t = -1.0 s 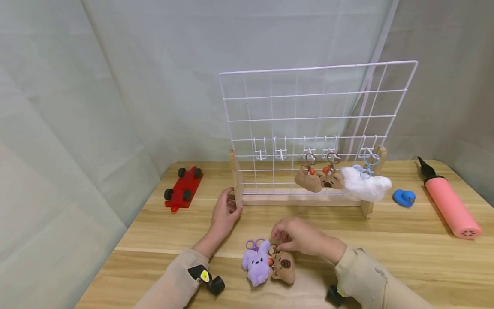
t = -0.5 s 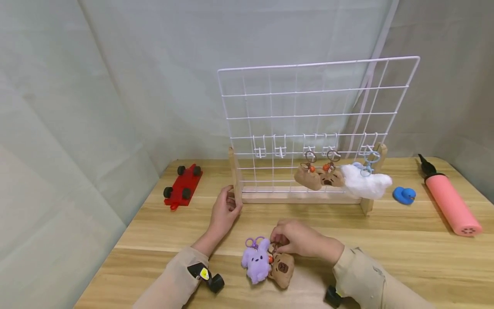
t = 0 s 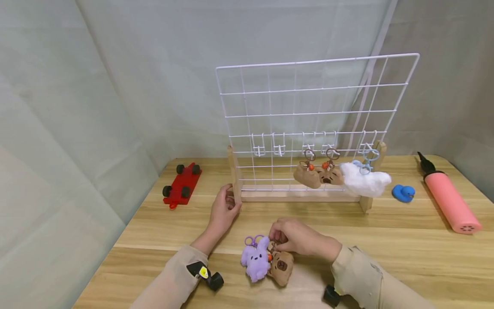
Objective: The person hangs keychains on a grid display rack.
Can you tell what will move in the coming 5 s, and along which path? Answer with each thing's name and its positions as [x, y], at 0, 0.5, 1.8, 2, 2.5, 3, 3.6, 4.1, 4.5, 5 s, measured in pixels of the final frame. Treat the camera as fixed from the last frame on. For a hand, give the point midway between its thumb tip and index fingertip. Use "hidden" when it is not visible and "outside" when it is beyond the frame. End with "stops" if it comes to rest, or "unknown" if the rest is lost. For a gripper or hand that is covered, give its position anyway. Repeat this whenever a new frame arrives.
brown capybara plush keychain: [281, 267] [281, 267] [282, 268] [283, 269] [284, 260] [287, 243] [287, 222] [281, 211] [279, 199] [279, 180]
right hand: [265, 247] [266, 245] [270, 239] [271, 238] [275, 231] [281, 218] [281, 202] [276, 187] [274, 173] [275, 152]

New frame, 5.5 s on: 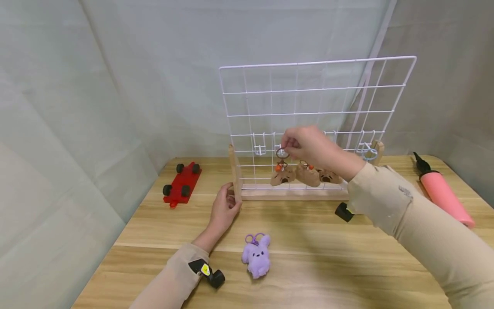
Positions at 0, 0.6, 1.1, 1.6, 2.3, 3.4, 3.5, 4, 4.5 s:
right hand: [277, 150] [275, 152] [274, 153] [276, 151] [274, 160] [260, 204] [259, 208] [253, 220] [250, 228]

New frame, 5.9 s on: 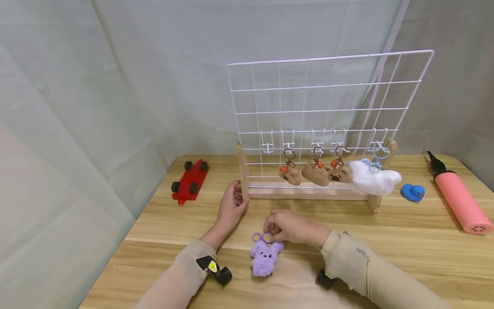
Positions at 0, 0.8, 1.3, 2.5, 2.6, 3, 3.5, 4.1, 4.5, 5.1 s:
purple plush bunny keychain: [265, 257] [264, 257] [265, 258] [275, 246] [276, 241] [281, 224] [274, 208] [274, 189] [270, 175] [271, 173]
right hand: [261, 239] [262, 239] [264, 237] [269, 220] [269, 218] [270, 207] [267, 190] [264, 165] [261, 152] [260, 148]

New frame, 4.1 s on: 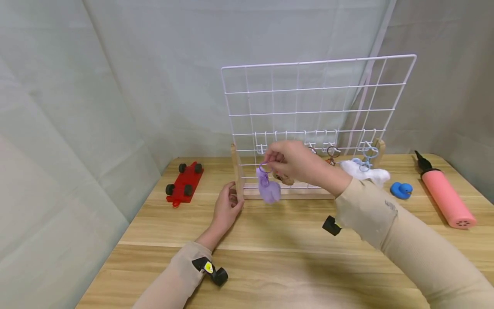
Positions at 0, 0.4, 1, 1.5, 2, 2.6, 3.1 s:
purple plush bunny keychain: [269, 189] [264, 175] stops
right hand: [259, 166] [255, 153] [255, 148] [255, 150] [254, 151] [255, 149] [258, 148]

